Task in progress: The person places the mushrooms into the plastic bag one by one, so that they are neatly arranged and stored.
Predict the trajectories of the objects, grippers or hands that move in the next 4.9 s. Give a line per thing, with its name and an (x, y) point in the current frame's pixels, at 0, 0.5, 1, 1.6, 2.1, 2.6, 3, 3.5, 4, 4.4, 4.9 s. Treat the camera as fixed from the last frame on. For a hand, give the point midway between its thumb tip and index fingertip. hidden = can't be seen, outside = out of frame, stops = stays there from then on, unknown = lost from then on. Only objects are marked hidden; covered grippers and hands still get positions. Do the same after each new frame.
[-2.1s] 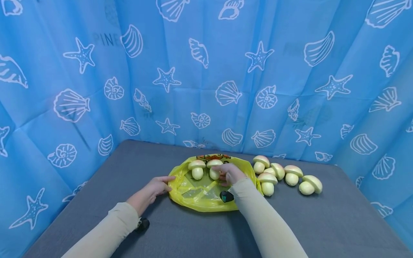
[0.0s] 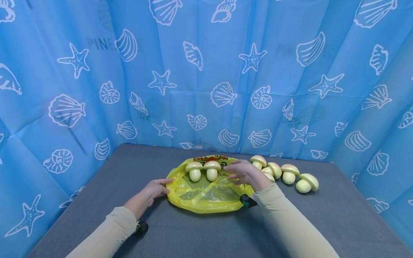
right hand: (232, 166) (243, 163) (252, 163) (263, 163) (269, 165) (273, 168) (273, 172) (271, 175) stops

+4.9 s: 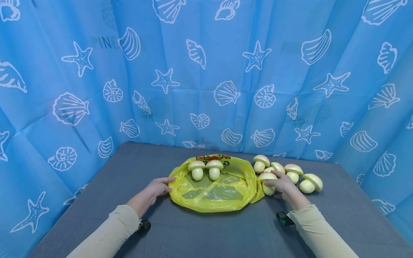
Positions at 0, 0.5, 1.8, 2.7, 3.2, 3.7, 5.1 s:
cream toy mushroom: (268, 183) (270, 182) (266, 176) (258, 174) (253, 173) (250, 171) (235, 172)
right hand: (273, 176) (275, 174) (272, 169) (264, 168) (258, 167) (257, 164) (242, 167)

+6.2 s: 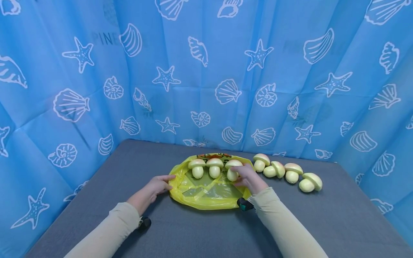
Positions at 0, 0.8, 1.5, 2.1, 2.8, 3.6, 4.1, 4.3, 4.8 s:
right hand: (242, 167) (242, 169) (241, 169) (246, 167) (259, 166) (270, 166) (278, 166) (281, 166) (288, 167)

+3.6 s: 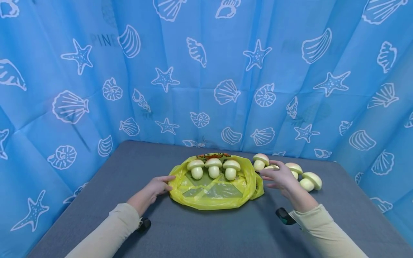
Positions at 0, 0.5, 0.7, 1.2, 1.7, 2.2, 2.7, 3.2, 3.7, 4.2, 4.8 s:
right hand: (270, 166) (278, 166) (280, 166) (287, 166) (295, 166) (302, 166) (310, 167) (313, 170) (316, 172) (313, 173) (314, 175)

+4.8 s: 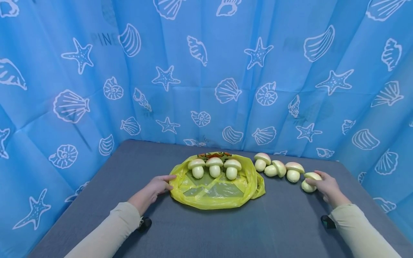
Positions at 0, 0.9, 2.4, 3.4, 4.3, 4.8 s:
cream toy mushroom: (312, 183) (311, 185) (302, 180) (290, 176) (277, 175) (271, 173)
right hand: (316, 175) (318, 177) (312, 172) (300, 169) (286, 168) (280, 167)

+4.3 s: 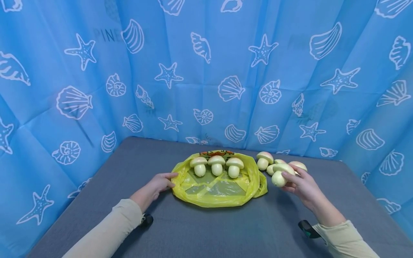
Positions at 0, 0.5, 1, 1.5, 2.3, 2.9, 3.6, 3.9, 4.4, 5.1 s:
cream toy mushroom: (283, 175) (277, 173) (272, 171) (267, 171) (259, 172) (254, 172) (247, 172) (245, 172) (240, 169) (230, 169)
right hand: (289, 168) (283, 166) (277, 164) (272, 164) (265, 165) (259, 164) (253, 166) (249, 168) (245, 164) (233, 166)

